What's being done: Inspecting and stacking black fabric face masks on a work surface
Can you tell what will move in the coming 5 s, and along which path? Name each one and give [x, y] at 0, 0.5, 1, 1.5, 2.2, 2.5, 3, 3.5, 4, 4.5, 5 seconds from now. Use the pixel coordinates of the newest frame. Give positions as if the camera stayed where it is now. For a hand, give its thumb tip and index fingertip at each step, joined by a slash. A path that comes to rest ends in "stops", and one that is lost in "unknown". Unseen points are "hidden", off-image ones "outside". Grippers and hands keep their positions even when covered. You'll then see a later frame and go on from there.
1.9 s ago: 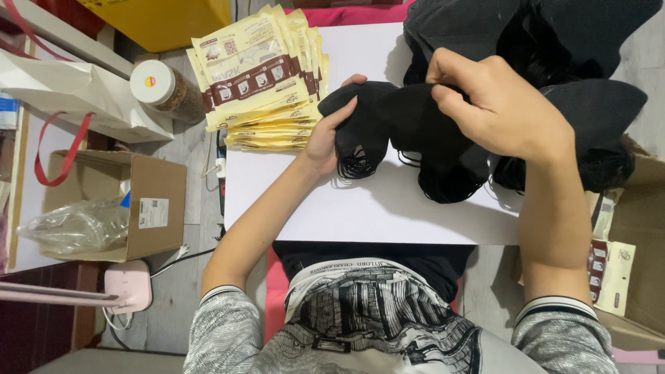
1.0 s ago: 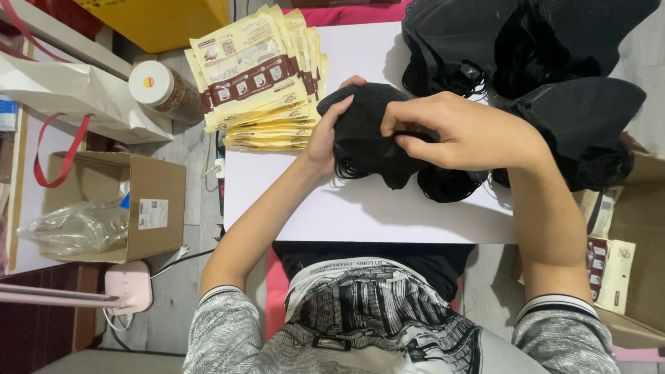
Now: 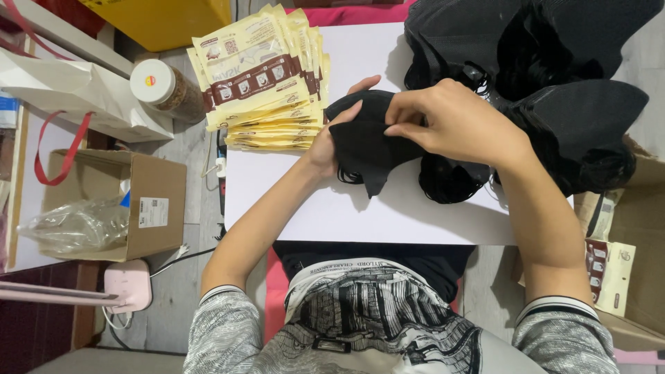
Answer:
stack of black fabric face masks: [364, 116] [365, 125] [367, 130] stops
left hand: [359, 101]/[376, 78] [358, 101]/[374, 91] [331, 87]/[374, 92] [368, 113]/[374, 99] stops
right hand: [394, 132]/[393, 131] [407, 116]/[408, 115] stops

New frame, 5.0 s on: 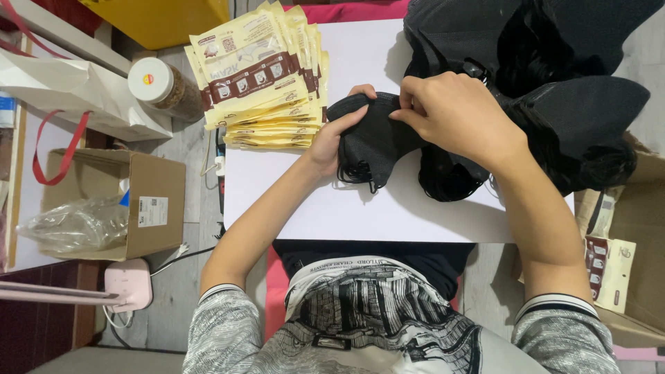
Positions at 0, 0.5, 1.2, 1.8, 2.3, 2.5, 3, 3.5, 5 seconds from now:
left hand: [366, 108]/[373, 98] [355, 95]/[364, 94] [371, 114]/[369, 94] [369, 109]/[372, 99] [360, 101]/[368, 98] [368, 114]/[370, 97] [366, 108]/[370, 91] stops
right hand: [404, 114]/[408, 111] [392, 115]/[415, 93] [394, 113]/[423, 110] [389, 112]/[425, 115] [394, 117]/[429, 117] [395, 117]/[428, 115] [398, 111]/[431, 112] [442, 99]/[455, 97] [471, 115]/[457, 101]

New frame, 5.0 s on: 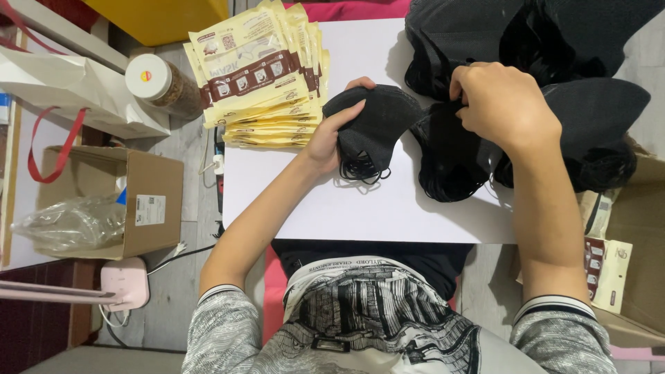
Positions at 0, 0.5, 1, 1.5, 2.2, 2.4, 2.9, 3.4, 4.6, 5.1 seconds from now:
black fabric face mask: [451, 143] [451, 143] [451, 143] [451, 143] [458, 141] [460, 139] [464, 135] [466, 123] [426, 149] [415, 188]
right hand: [472, 116]/[458, 101] [472, 118]/[460, 101] [470, 120]/[461, 105] [469, 117]/[466, 111] [479, 116]/[470, 112] [474, 115]/[465, 114] [469, 107]/[475, 107] [462, 89]/[462, 84] [442, 126]/[435, 128] [415, 164]/[406, 168]

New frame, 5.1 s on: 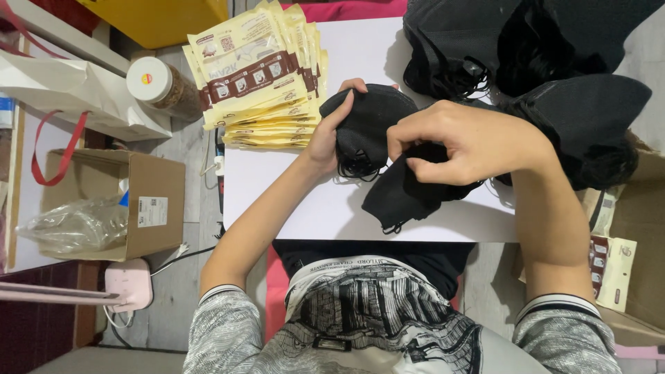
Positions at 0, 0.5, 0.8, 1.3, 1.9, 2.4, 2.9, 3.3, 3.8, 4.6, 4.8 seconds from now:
black fabric face mask: [414, 188] [379, 178] [373, 175] [370, 145] [370, 138] [371, 136] [371, 135] [369, 133] hidden hidden hidden
left hand: [355, 95]/[363, 92] [351, 92]/[363, 93] [343, 89]/[363, 93] [348, 93]/[368, 100] [322, 89]/[370, 104] [369, 120]/[366, 107] [368, 111]/[370, 103] [365, 109]/[364, 101] [364, 106]/[364, 99] [359, 101]/[366, 98] [363, 108]/[367, 98]
right hand: [413, 165]/[404, 168] [391, 166]/[382, 158] [383, 163]/[392, 154] [385, 135]/[400, 125] [389, 116]/[405, 112] [388, 115]/[403, 111] [387, 112]/[409, 107] [392, 110]/[412, 90] [395, 115]/[420, 104] [393, 114]/[418, 111] [392, 116]/[418, 111]

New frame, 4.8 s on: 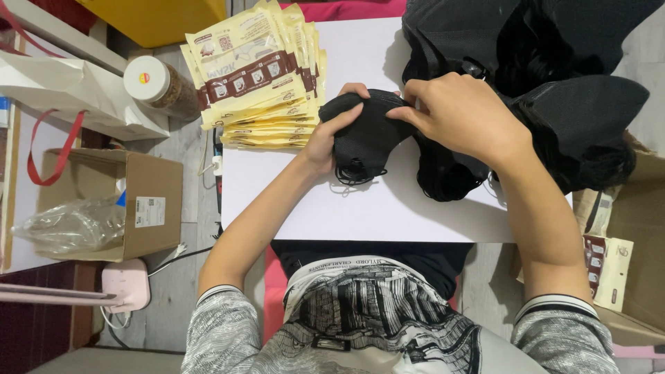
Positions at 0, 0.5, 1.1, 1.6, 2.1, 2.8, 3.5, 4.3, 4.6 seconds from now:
left hand: [363, 107]/[367, 97] [362, 106]/[366, 95] [356, 99]/[361, 94] [356, 101]/[357, 94] [355, 98]/[359, 96] [355, 97]/[359, 96] [363, 108]/[360, 96] [364, 107]/[374, 77] [364, 104]/[375, 69]

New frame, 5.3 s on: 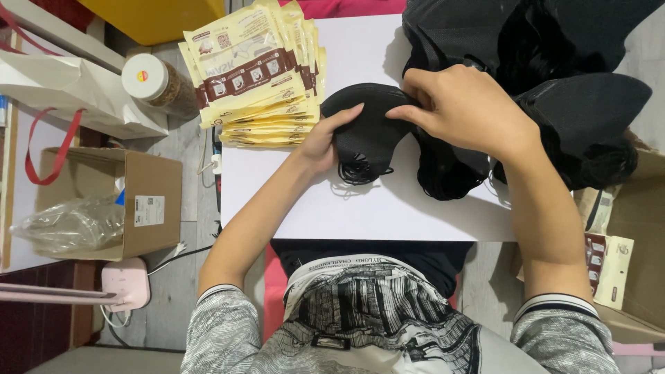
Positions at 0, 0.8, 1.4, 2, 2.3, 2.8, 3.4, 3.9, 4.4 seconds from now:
stack of black fabric face masks: [368, 124] [376, 107] [371, 97] [372, 102] stops
left hand: [361, 108]/[381, 107] [382, 126]/[399, 118] [377, 110]/[390, 97] [377, 114]/[391, 101] [380, 115]/[393, 105] [381, 118]/[394, 108] stops
right hand: [389, 113]/[425, 106] [407, 98]/[437, 92] [463, 109]/[474, 91] [465, 117]/[462, 97] [465, 117]/[460, 98] [464, 121]/[467, 110] [473, 113]/[467, 113] [476, 108]/[465, 109] [484, 112]/[465, 114]

